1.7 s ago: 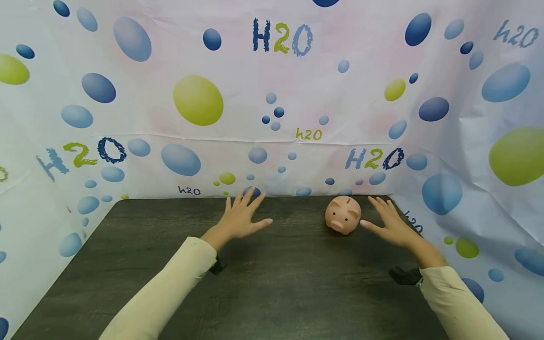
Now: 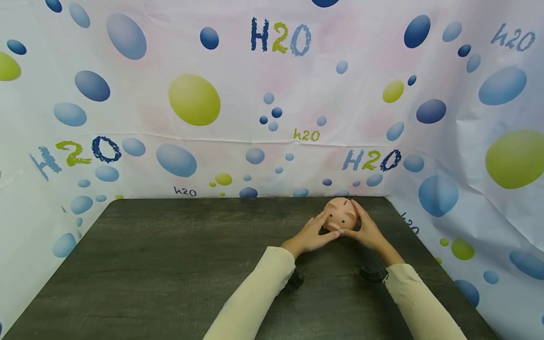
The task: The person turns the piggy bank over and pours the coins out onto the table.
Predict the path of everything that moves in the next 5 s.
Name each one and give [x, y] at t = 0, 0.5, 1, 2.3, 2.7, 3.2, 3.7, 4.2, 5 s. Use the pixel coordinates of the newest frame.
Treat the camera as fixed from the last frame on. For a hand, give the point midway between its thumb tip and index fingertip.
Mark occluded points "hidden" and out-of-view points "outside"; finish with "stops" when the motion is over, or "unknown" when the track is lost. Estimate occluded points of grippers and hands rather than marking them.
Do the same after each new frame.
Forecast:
pink piggy bank: [340, 215] [334, 223] [322, 232] [294, 238] [282, 244] [276, 248] [276, 240] [275, 240] [277, 236]
round black plug: hidden hidden hidden hidden hidden hidden [278, 262] [275, 255] [279, 247]
left hand: [334, 221] [319, 223] [311, 231] [284, 239] [271, 241] [263, 251] [264, 241] [263, 234] [262, 235]
right hand: [347, 215] [340, 222] [329, 232] [302, 233] [291, 235] [288, 238] [291, 233] [287, 240] [289, 238]

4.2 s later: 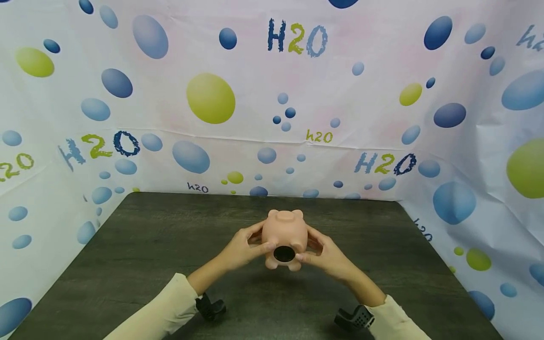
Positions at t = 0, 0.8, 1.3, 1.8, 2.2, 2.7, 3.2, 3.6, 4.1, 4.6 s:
round black plug: [284, 253] [289, 245] [287, 244] [287, 243] [288, 243] [284, 237] [286, 236] [289, 239] stops
right hand: [296, 239] [298, 237] [296, 239] [296, 239] [297, 238] [310, 227] [298, 235] [289, 239] stops

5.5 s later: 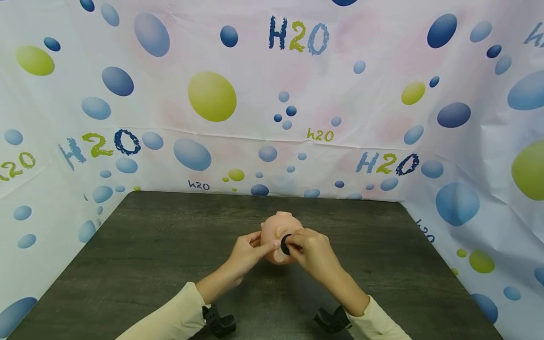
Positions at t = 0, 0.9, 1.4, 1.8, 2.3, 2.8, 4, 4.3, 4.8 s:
pink piggy bank: [281, 237] [281, 237] [281, 238] [275, 238] [273, 239] stops
round black plug: [288, 244] [287, 242] [294, 237] [318, 235] [338, 245] [349, 254] [354, 261] stops
left hand: [273, 235] [272, 236] [271, 236] [265, 237] [264, 237] stops
right hand: [286, 247] [284, 245] [293, 239] [315, 237] [336, 246] [348, 256] [351, 264] [350, 262] [330, 249]

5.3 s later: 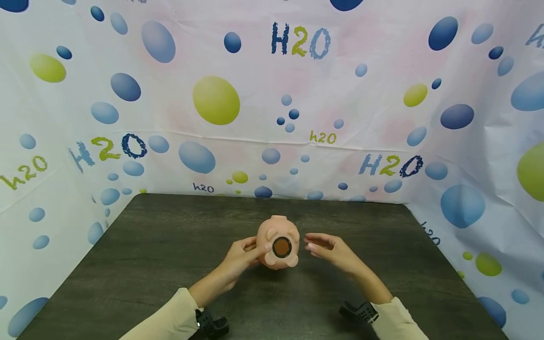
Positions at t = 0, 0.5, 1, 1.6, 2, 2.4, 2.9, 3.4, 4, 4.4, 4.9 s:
pink piggy bank: [278, 243] [282, 247] [281, 248] [278, 251] [278, 250] [282, 248] [281, 250] [282, 250] [288, 218] [285, 229] [284, 243]
left hand: [266, 239] [270, 244] [269, 244] [267, 242] [268, 239] [272, 235] [271, 237] [273, 235] [275, 213] [273, 231] [272, 243]
right hand: [307, 242] [295, 247] [292, 250] [294, 247] [295, 238] [294, 236] [292, 243] [293, 242] [301, 214] [299, 231] [294, 243]

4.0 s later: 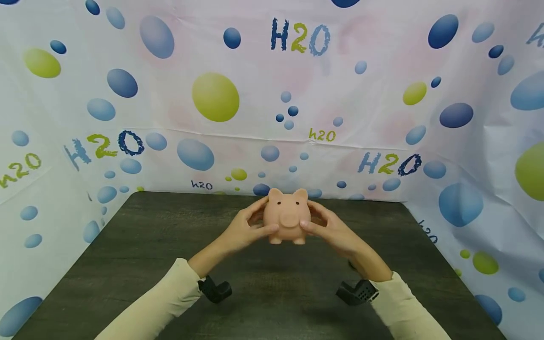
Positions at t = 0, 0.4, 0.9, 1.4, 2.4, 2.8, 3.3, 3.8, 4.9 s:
pink piggy bank: [287, 216] [285, 228] [283, 242] [283, 239] [278, 236] [278, 232] [280, 234] [282, 239] [288, 219]
left hand: [274, 211] [272, 230] [271, 242] [273, 238] [268, 236] [268, 230] [270, 232] [272, 232] [276, 222]
right hand: [300, 212] [298, 230] [293, 241] [294, 238] [290, 236] [290, 231] [292, 233] [293, 232] [299, 222]

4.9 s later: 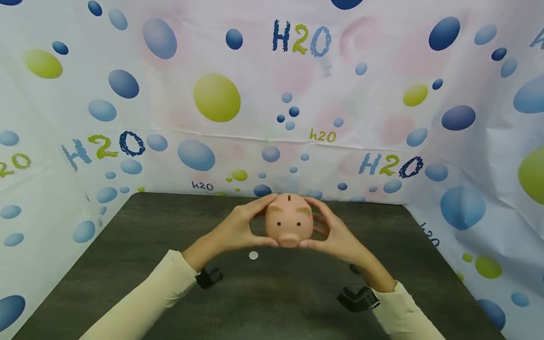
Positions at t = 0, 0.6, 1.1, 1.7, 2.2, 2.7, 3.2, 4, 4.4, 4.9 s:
pink piggy bank: [289, 220] [284, 244] [284, 257] [286, 250] [295, 208] [282, 260] [290, 224] [286, 243] [284, 255] [284, 253]
left hand: [276, 223] [274, 242] [273, 247] [277, 240] [287, 195] [273, 255] [276, 229] [274, 236] [272, 244] [274, 242]
right hand: [300, 223] [295, 242] [294, 249] [297, 242] [309, 201] [294, 257] [305, 233] [300, 240] [294, 247] [295, 244]

